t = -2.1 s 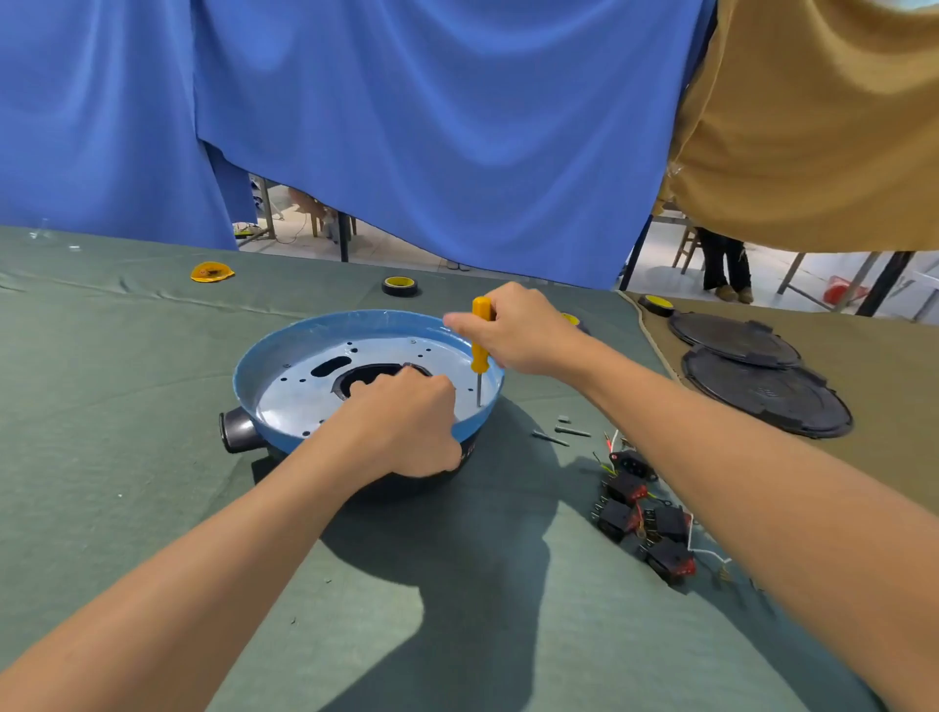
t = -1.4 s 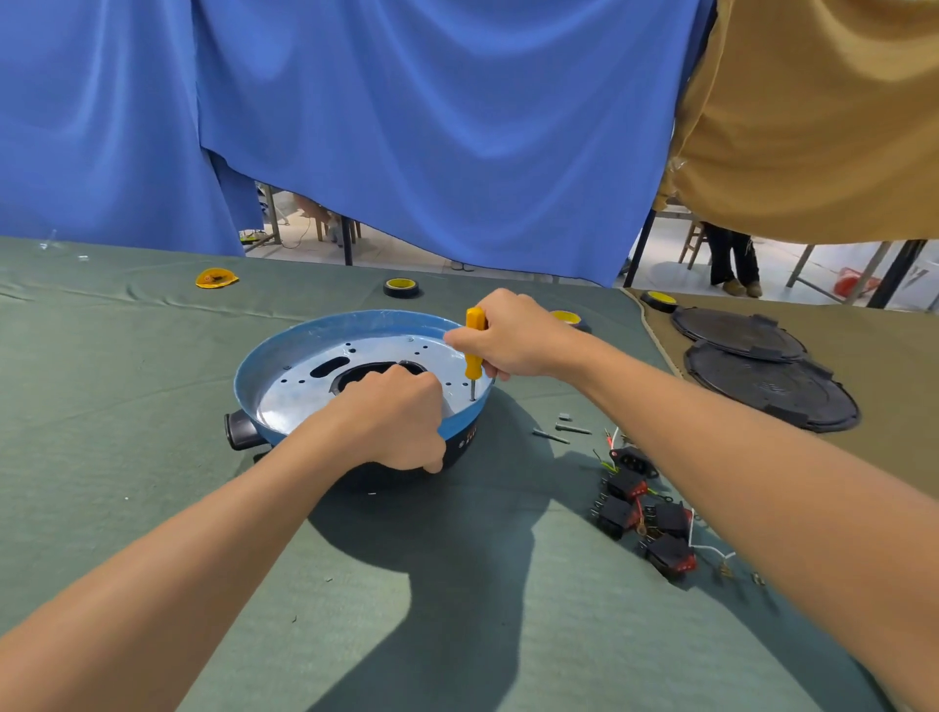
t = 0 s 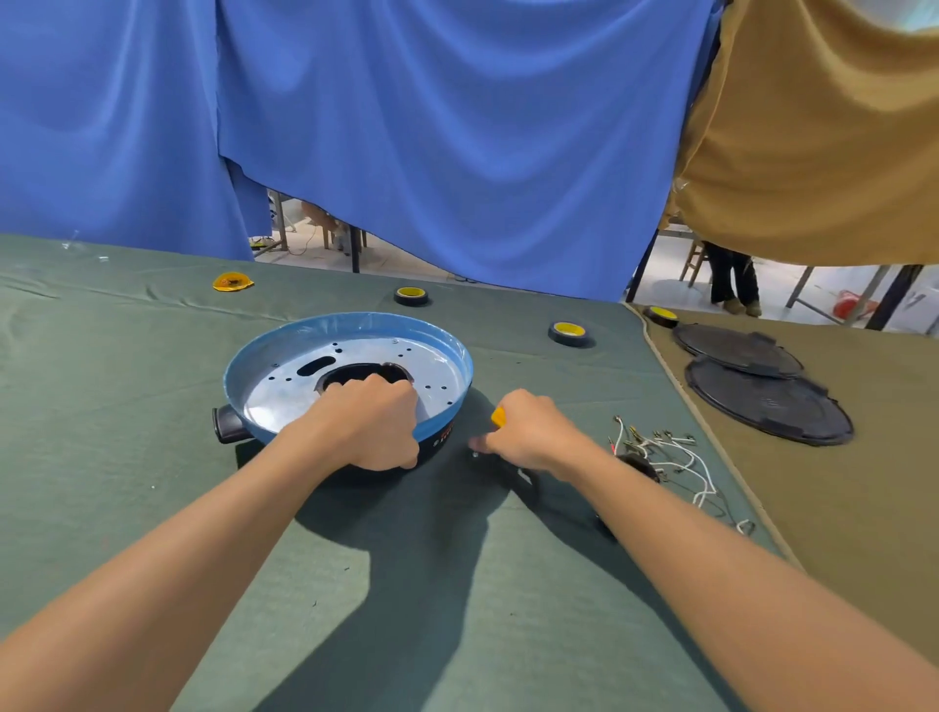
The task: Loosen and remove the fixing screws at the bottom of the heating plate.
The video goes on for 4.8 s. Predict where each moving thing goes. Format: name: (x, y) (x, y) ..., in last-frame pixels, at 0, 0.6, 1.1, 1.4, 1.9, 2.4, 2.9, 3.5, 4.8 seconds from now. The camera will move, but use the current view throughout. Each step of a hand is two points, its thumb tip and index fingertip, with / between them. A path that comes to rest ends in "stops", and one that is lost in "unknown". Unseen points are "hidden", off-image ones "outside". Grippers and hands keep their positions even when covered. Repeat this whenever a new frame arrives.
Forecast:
yellow-handled screwdriver: (499, 417) (540, 419) (550, 360) (510, 367) (520, 402) (513, 402) (576, 365) (542, 316) (513, 355)
round blue heating pan with black base: (349, 382) (351, 385) (374, 405) (372, 429) (376, 453) (379, 448) (384, 436) stops
left hand: (413, 445)/(415, 410) (412, 448)/(412, 407) (417, 488)/(429, 433) (371, 534)/(417, 446) (468, 449)/(433, 479) (447, 452)/(427, 425) (507, 441)/(472, 426) (494, 453)/(482, 401) (476, 433)/(460, 393)
right hand: (468, 443)/(508, 433) (542, 446)/(542, 443) (518, 364)/(546, 393) (486, 381)/(496, 380) (509, 424)/(526, 429) (517, 422)/(519, 426) (543, 326)/(543, 345) (534, 253)/(537, 262) (483, 312)/(530, 320)

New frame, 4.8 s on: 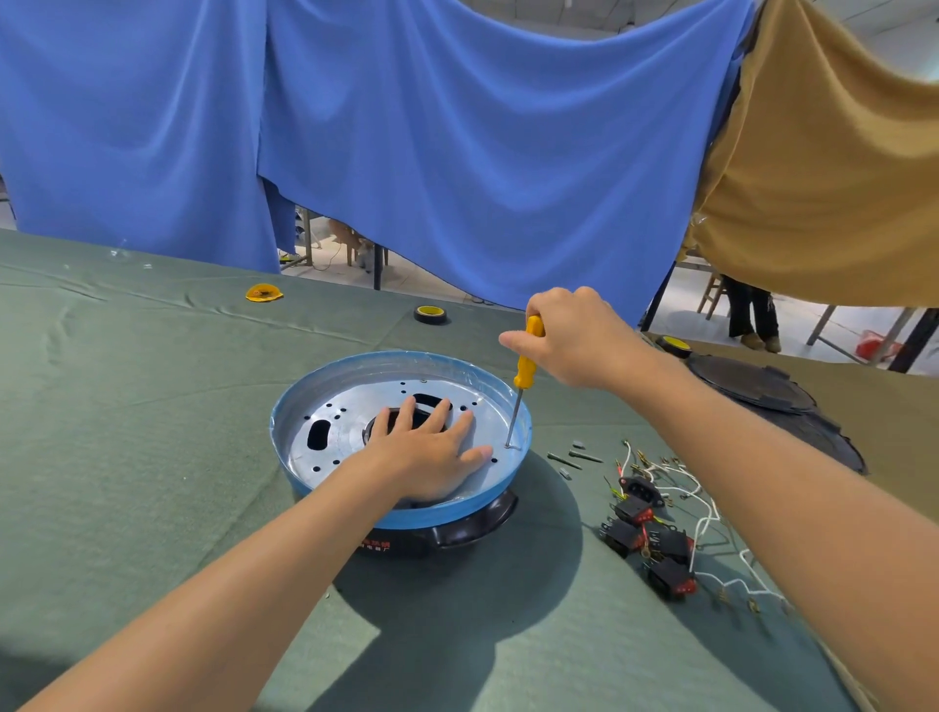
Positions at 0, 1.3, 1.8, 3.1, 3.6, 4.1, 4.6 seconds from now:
left hand: (487, 446)/(473, 407) (492, 447)/(461, 421) (494, 450)/(465, 417) (495, 447)/(460, 424) stops
right hand: (499, 331)/(543, 341) (508, 374)/(551, 376) (515, 381)/(502, 389) (506, 378)/(540, 383) (517, 383)/(519, 388) (494, 372)/(548, 377) (520, 384)/(507, 382)

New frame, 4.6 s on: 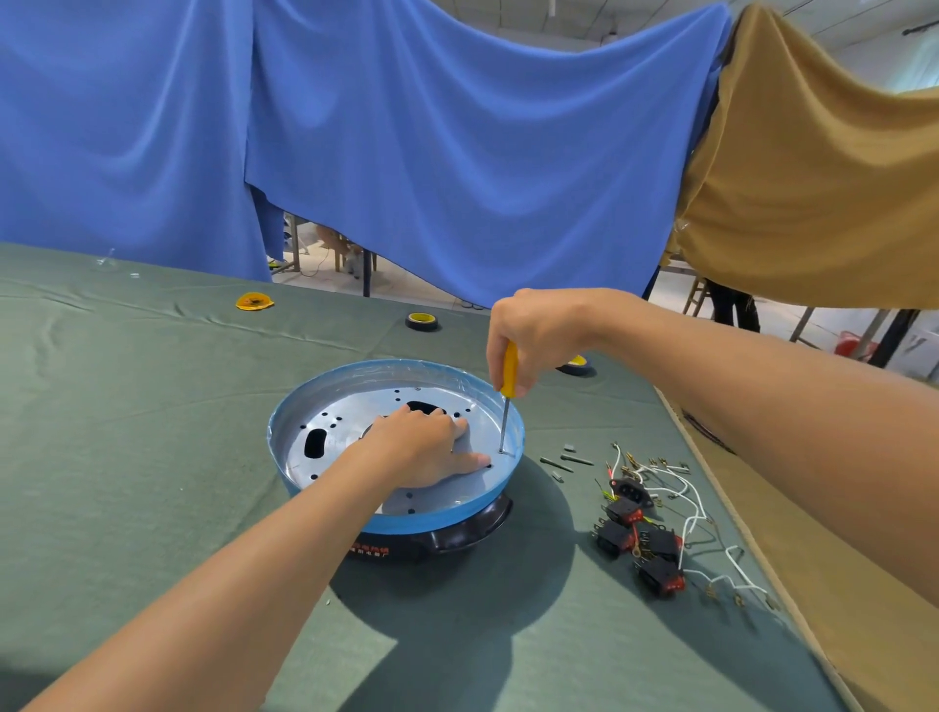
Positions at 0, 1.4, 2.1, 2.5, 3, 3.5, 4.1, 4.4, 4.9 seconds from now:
left hand: (488, 453)/(455, 430) (488, 453)/(455, 429) (487, 453)/(454, 432) (482, 464)/(454, 431) (517, 526)/(488, 467) (512, 521)/(490, 468) (512, 520)/(484, 470) (512, 520)/(476, 476) (513, 520)/(473, 476)
right hand: (512, 391)/(500, 389) (493, 396)/(513, 391) (503, 397)/(493, 391) (488, 385)/(511, 378) (498, 376)/(520, 389) (505, 390)/(499, 396) (504, 393)/(502, 393) (495, 377)/(533, 385) (486, 363)/(537, 377)

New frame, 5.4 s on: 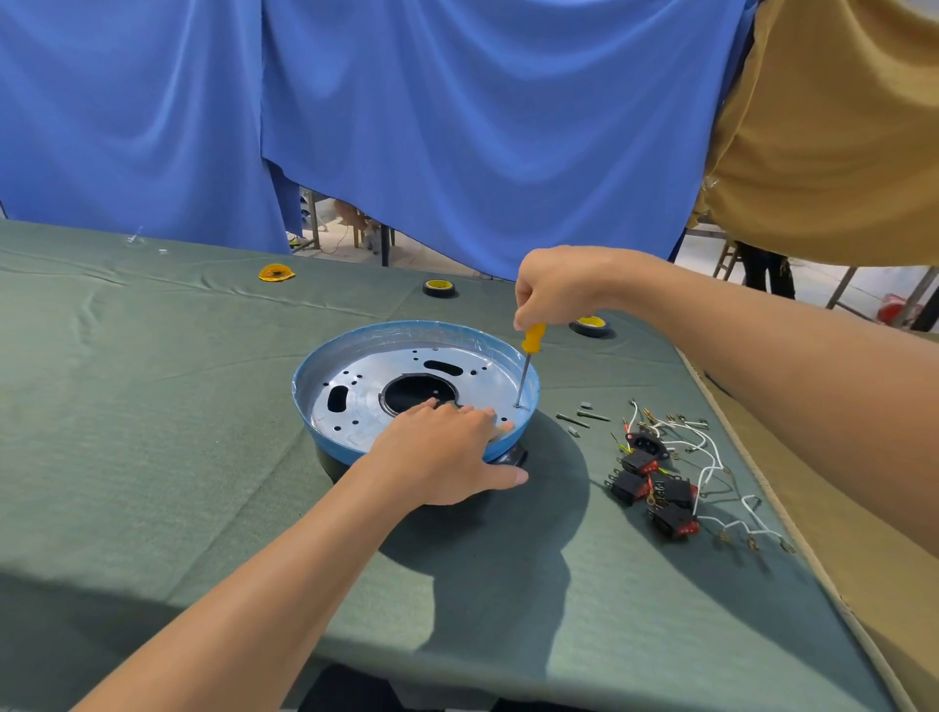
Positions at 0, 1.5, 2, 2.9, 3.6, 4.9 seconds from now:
right hand: (514, 320)/(542, 324) (498, 310)/(542, 320) (521, 320)/(530, 323) (497, 308)/(545, 319) (498, 305)/(543, 317) (526, 317)/(535, 321)

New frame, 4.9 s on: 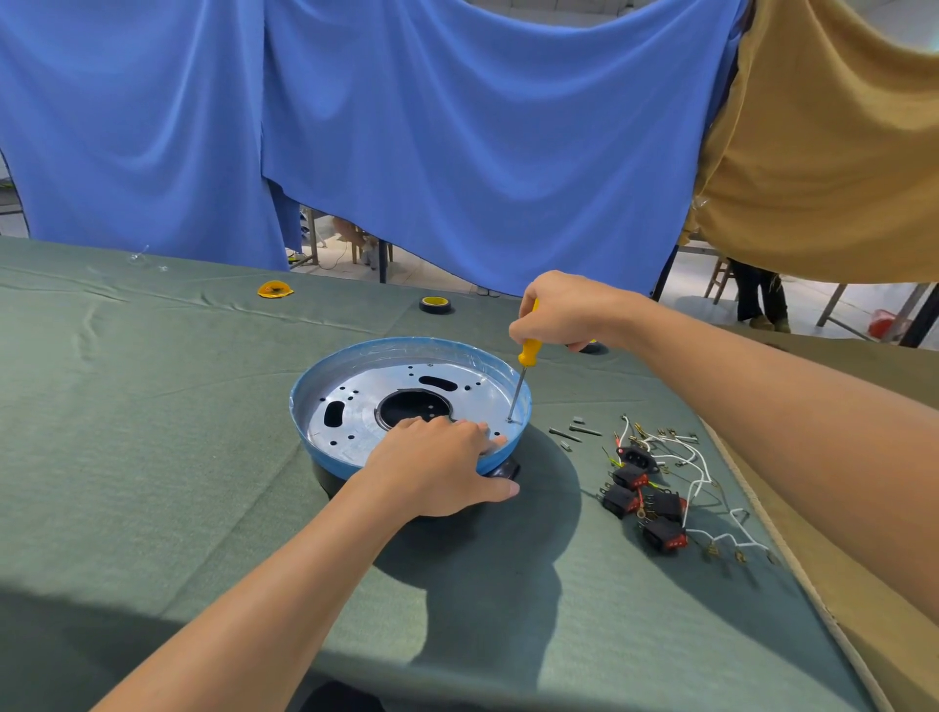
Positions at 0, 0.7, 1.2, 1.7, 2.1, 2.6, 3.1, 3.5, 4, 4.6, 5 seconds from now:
left hand: (519, 477)/(484, 433) (519, 477)/(484, 433) (518, 477)/(485, 433) (517, 478)/(485, 432) (517, 478)/(481, 431) (516, 479)/(485, 429) (515, 479)/(482, 431) (517, 478)/(483, 430) (515, 479)/(482, 434) (526, 468)/(493, 456) (494, 414)/(504, 393)
right hand: (518, 334)/(527, 337) (516, 336)/(527, 343) (514, 340)/(522, 340) (508, 343)/(534, 343) (513, 350)/(528, 344) (502, 336)/(541, 340) (496, 318)/(552, 337) (495, 318)/(551, 344) (500, 329)/(551, 346) (516, 340)/(532, 339) (510, 332)/(519, 337)

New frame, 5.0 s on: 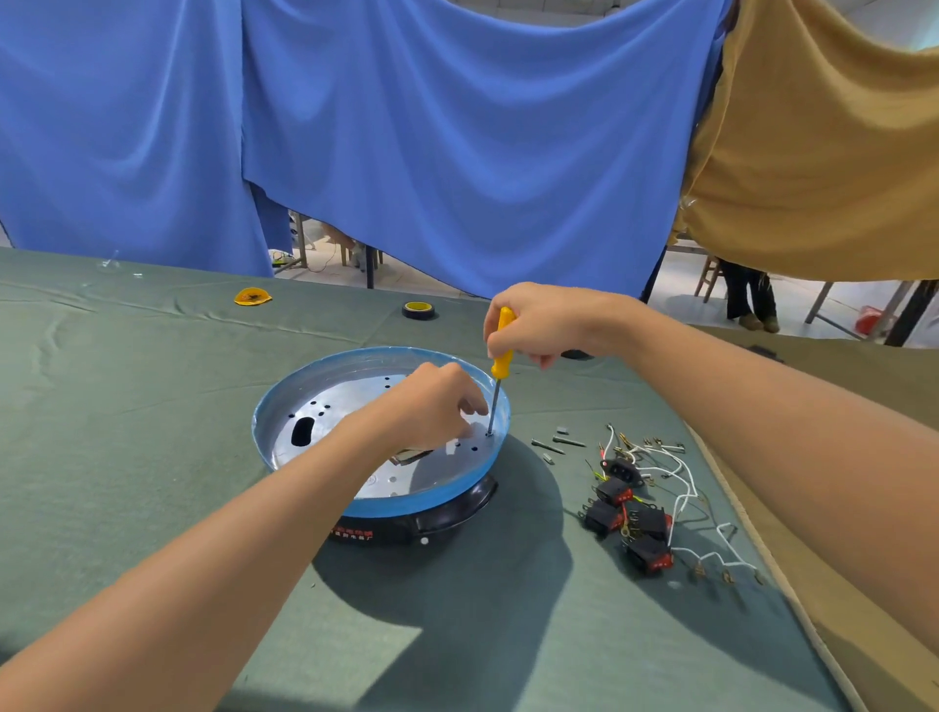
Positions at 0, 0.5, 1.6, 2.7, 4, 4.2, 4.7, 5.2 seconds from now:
yellow-handled screwdriver: (502, 363) (500, 363) (508, 371) (508, 369) (500, 366) (503, 365) (497, 366) (555, 338)
left hand: (473, 428)/(483, 406) (479, 431)/(487, 435) (481, 432)/(493, 429) (485, 435)/(492, 428) (489, 434)/(491, 424) (489, 434)/(491, 426) (488, 428)/(483, 426) (491, 422)/(491, 425)
right hand: (486, 343)/(497, 348) (480, 347)/(503, 355) (475, 343)/(529, 361) (492, 363)/(504, 363) (488, 351)/(491, 347) (468, 339)/(514, 346) (478, 362)/(486, 356) (550, 305)/(575, 315)

